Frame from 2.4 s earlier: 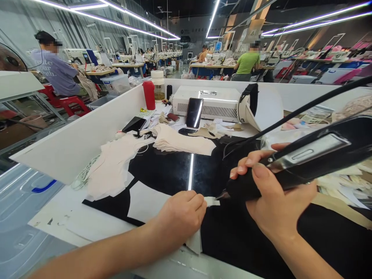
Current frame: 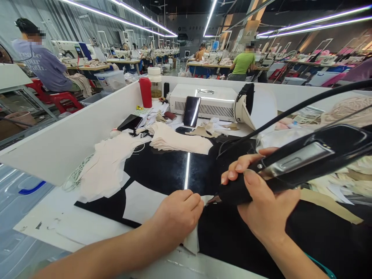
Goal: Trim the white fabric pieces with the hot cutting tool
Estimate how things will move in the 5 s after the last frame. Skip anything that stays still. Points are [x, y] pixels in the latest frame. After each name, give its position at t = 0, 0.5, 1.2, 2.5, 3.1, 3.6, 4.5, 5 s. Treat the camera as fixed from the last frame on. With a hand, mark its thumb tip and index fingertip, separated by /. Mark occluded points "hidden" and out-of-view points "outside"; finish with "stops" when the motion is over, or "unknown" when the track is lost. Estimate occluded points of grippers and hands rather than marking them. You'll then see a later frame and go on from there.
black hot cutting tool: [298, 163] [309, 165] [329, 202] [290, 169] [292, 172] [290, 171] [298, 175] [292, 170]
left hand: [193, 204]/[198, 211] [190, 203]/[203, 210] [176, 211]/[192, 216] [213, 251]/[206, 213] [211, 246]/[205, 213] [210, 245]/[205, 213] [211, 247]/[204, 214] [209, 244]/[203, 213]
right hand: [241, 165]/[262, 154] [245, 164]/[270, 155] [252, 187]/[287, 178] [230, 167]/[256, 158] [234, 170]/[256, 158] [233, 173]/[252, 161] [235, 171]/[260, 160] [227, 167]/[251, 157]

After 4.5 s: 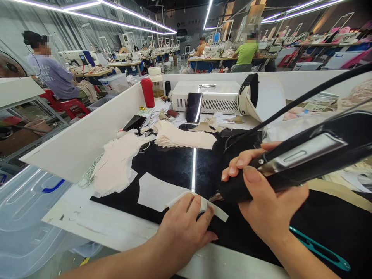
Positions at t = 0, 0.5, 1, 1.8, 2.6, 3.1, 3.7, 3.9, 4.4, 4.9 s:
black hot cutting tool: [298, 160] [291, 156] [281, 160] [267, 152] [258, 153] [282, 150] [305, 187] [301, 186] [300, 189] [295, 190]
white fabric piece: [177, 197] [177, 197] [177, 196] [176, 196] [174, 196] [178, 199] [179, 191] [176, 193] [171, 203] [170, 198]
left hand: [219, 238]/[211, 206] [217, 235]/[210, 206] [213, 232]/[208, 207] [213, 234]/[209, 210] [212, 234]/[208, 210] [167, 203]/[183, 201] [182, 202]/[187, 196] [180, 203]/[182, 202] [205, 225]/[207, 224] [204, 220]/[203, 212]
right hand: [235, 161]/[261, 149] [227, 158]/[252, 147] [218, 163]/[247, 156] [211, 158]/[238, 149] [206, 155]/[232, 148] [221, 152]/[248, 141] [247, 183]/[267, 165] [242, 185]/[262, 167] [242, 187]/[261, 168] [244, 187]/[265, 169]

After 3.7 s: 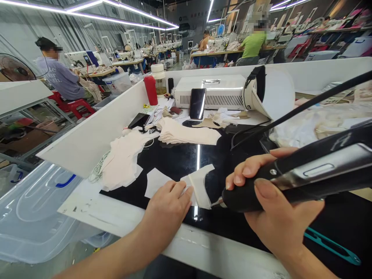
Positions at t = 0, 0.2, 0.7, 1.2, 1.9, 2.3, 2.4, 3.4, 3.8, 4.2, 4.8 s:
black hot cutting tool: [311, 177] [307, 176] [305, 179] [301, 180] [276, 169] [271, 167] [271, 165] [278, 175] [307, 194] [318, 195] [299, 196]
white fabric piece: [183, 186] [180, 188] [176, 197] [175, 192] [177, 191] [176, 191] [175, 191] [185, 208] [199, 214] stops
left hand: [186, 196]/[192, 191] [184, 197]/[187, 197] [210, 218]/[212, 217] [208, 213]/[208, 206] [208, 217]/[209, 207] [209, 220]/[210, 206] [209, 220]/[209, 206] [207, 234]/[216, 219] [207, 227]/[215, 229] [209, 220]/[212, 217] [212, 227]/[210, 218]
right hand: [251, 174]/[272, 157] [246, 177]/[266, 159] [246, 179]/[266, 160] [248, 179]/[270, 160] [243, 164]/[271, 146] [236, 161]/[262, 147] [234, 157]/[261, 144] [234, 167]/[263, 153] [253, 184]/[282, 169] [260, 191]/[285, 171] [255, 187]/[287, 170]

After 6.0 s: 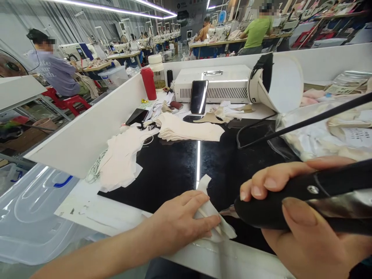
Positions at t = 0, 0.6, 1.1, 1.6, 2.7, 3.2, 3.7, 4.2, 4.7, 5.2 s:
black hot cutting tool: [325, 200] [301, 186] [299, 184] [302, 184] [319, 181] [330, 180] [331, 172] [332, 163] [302, 147] [285, 140]
left hand: [213, 230]/[217, 217] [212, 234]/[218, 218] [214, 238]/[218, 217] [213, 236]/[218, 217] [195, 189]/[209, 195] [196, 195]/[201, 198] [194, 210]/[199, 201] [193, 211]/[201, 202] [196, 213]/[202, 202] [197, 212]/[202, 202]
right hand: [269, 187]/[305, 167] [252, 172]/[294, 156] [245, 173]/[290, 156] [249, 172]/[288, 156] [254, 178]/[285, 159] [254, 174]/[284, 159] unknown

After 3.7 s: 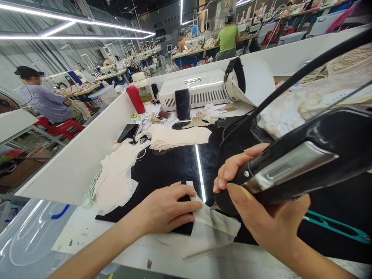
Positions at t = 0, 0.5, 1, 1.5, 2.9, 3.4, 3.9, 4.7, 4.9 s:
black hot cutting tool: [276, 166] [273, 159] [248, 149] [235, 146] hidden hidden hidden hidden hidden
white fabric piece: [202, 227] [203, 227] [204, 228] [205, 229] [210, 210] [209, 227] [191, 219] [197, 226] [198, 227]
left hand: [195, 218]/[200, 208] [195, 219]/[202, 208] [198, 221]/[203, 208] [198, 220]/[203, 208] [190, 203]/[186, 204] [208, 255]/[197, 208] [193, 197]/[176, 208] [203, 220]/[185, 210] [205, 228]/[184, 212]

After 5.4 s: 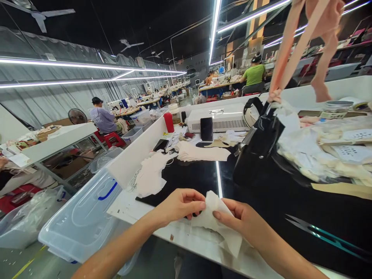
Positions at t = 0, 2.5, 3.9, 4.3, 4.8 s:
white fabric piece: [214, 217] [217, 220] [219, 221] [211, 221] [206, 221]
left hand: [215, 208]/[206, 207] [220, 199]/[203, 210] [211, 218]/[207, 217] [210, 217]/[205, 216] [206, 212]/[205, 217]
right hand: [208, 210]/[207, 216] [209, 234]/[220, 240] [220, 211]/[222, 206] [212, 215]/[212, 219] [210, 213]/[209, 223]

